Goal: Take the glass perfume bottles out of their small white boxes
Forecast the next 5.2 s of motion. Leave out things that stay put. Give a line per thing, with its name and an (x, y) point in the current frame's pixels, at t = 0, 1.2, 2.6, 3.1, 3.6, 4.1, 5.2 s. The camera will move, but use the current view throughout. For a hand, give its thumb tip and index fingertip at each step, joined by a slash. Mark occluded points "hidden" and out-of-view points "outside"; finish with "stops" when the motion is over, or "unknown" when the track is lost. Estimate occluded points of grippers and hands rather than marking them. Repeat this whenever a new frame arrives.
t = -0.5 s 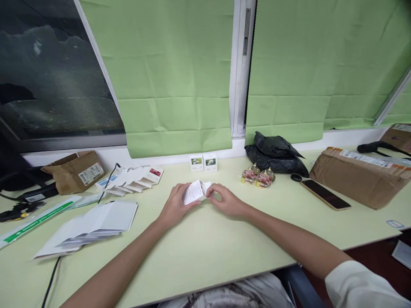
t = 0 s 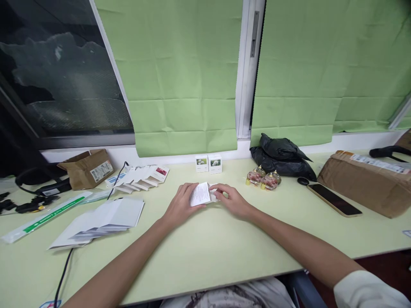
white perfume box with flower picture: (201, 194) (204, 198) (199, 194) (201, 193) (178, 177) (185, 182) (197, 186)
plain white cardboard box liner: hidden hidden (208, 196) (214, 194) (211, 178) (192, 226) (192, 226)
left hand: (204, 205)/(201, 186) (207, 210)/(205, 187) (197, 202)/(198, 180) (199, 200)/(201, 182) (184, 184)/(176, 172) (186, 181)/(193, 180) (199, 197)/(203, 186)
right hand: (215, 193)/(209, 191) (212, 198)/(210, 195) (218, 193)/(215, 186) (216, 189)/(217, 190) (229, 176)/(230, 178) (213, 197)/(213, 201) (215, 200)/(212, 199)

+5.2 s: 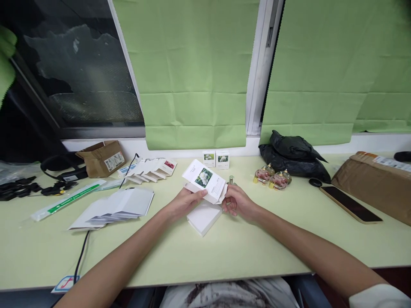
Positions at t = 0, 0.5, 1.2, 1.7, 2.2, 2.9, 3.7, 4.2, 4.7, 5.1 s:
white perfume box with flower picture: (205, 181) (199, 177) (201, 177) (205, 180) (213, 188) (215, 195) (216, 178) (191, 164) (181, 165) (174, 166)
left hand: (207, 191)/(211, 181) (202, 181)/(204, 172) (203, 182)/(204, 174) (204, 182)/(206, 180) (206, 185)/(210, 188) (207, 187)/(213, 187) (207, 187)/(210, 183) (186, 168)/(183, 161) unknown
right hand: (223, 195)/(218, 194) (225, 189)/(221, 184) (222, 188)/(220, 189) (221, 191)/(222, 197) (222, 187)/(219, 190) (225, 183)/(221, 187) (224, 185)/(221, 185) (231, 181)/(228, 180) (228, 186)/(223, 185) (226, 189)/(220, 190)

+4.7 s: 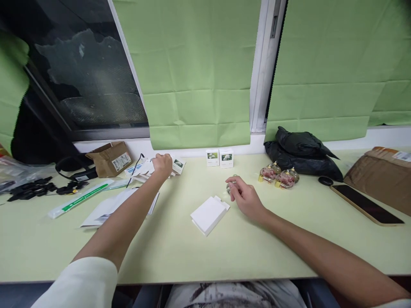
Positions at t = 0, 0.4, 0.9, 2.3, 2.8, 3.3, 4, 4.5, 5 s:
white perfume box with flower picture: (185, 164) (178, 165) (178, 164) (175, 166) stops
plain white cardboard box liner: (209, 215) (209, 215) (209, 215) (201, 187) (213, 192) (213, 194) (206, 193) (206, 188) (202, 183)
right hand: (231, 185)/(227, 184) (229, 188)/(224, 189) (229, 189)/(225, 190) (220, 200)/(220, 193) (219, 199)/(217, 197) (221, 196)/(219, 188) (220, 198)/(217, 194) (222, 193)/(217, 190) (220, 205)/(214, 207)

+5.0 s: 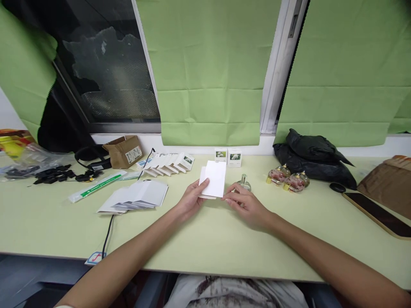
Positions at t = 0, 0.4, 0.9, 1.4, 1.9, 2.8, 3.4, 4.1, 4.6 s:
plain white cardboard box liner: (213, 180) (211, 192) (162, 194) (157, 188) stops
round clear glass perfume bottle: (243, 186) (243, 186) (243, 186) (243, 186) (243, 186) (243, 186) (235, 194) stops
clear perfume bottle cap: (244, 177) (244, 177) (244, 177) (244, 177) (244, 177) (244, 177) (235, 184) (235, 184) (248, 167)
left hand: (210, 180)/(214, 181) (209, 192)/(207, 189) (158, 192)/(158, 182) (166, 199)/(168, 195) (168, 198)/(168, 195) (231, 195)/(229, 184) (238, 206)/(234, 183) (237, 202)/(235, 195) (235, 202)/(233, 198)
right hand: (229, 202)/(222, 203) (227, 202)/(223, 201) (226, 209)/(219, 204) (225, 209)/(219, 206) (225, 209)/(220, 207) (247, 177)/(247, 174) (237, 187)/(231, 185) (234, 190)/(233, 187) (247, 174)/(245, 168)

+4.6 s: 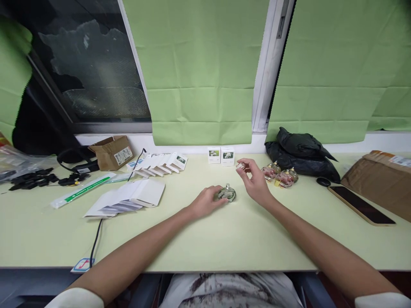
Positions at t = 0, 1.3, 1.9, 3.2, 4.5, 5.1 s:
round clear glass perfume bottle: (227, 194) (224, 195) (221, 192) (225, 182) (263, 178) (265, 175)
clear perfume bottle cap: (240, 166) hidden (233, 190) stops
tiny clear plastic sprayer clip: hidden hidden (231, 183) hidden (242, 191) (242, 191)
left hand: (228, 200)/(226, 197) (222, 189)/(223, 185) (219, 182)/(221, 183) (217, 185)/(217, 172) (215, 187)/(215, 179) (216, 187)/(216, 180)
right hand: (239, 173)/(237, 166) (235, 189)/(226, 187) (238, 183)/(233, 184) (233, 183)/(224, 181) (264, 174)/(264, 172) (243, 185)/(239, 180)

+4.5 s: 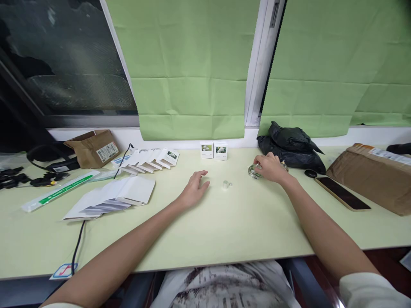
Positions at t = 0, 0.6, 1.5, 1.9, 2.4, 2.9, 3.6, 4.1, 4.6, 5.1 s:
clear perfume bottle cap: (226, 184) (226, 184) (235, 177) (249, 169) (251, 172) hidden hidden hidden hidden hidden
tiny clear plastic sprayer clip: (231, 184) (231, 184) (231, 184) (231, 184) (231, 184) (231, 184) (238, 182) (252, 178) (250, 180) hidden
right hand: (256, 167)/(256, 165) (235, 179)/(232, 174) (235, 179)/(234, 180) (251, 174)/(251, 175) (254, 173)/(252, 170) (251, 173)/(250, 171) (239, 183)/(239, 181) (255, 180)/(254, 181) (254, 184)/(252, 183) (243, 181)/(241, 181)

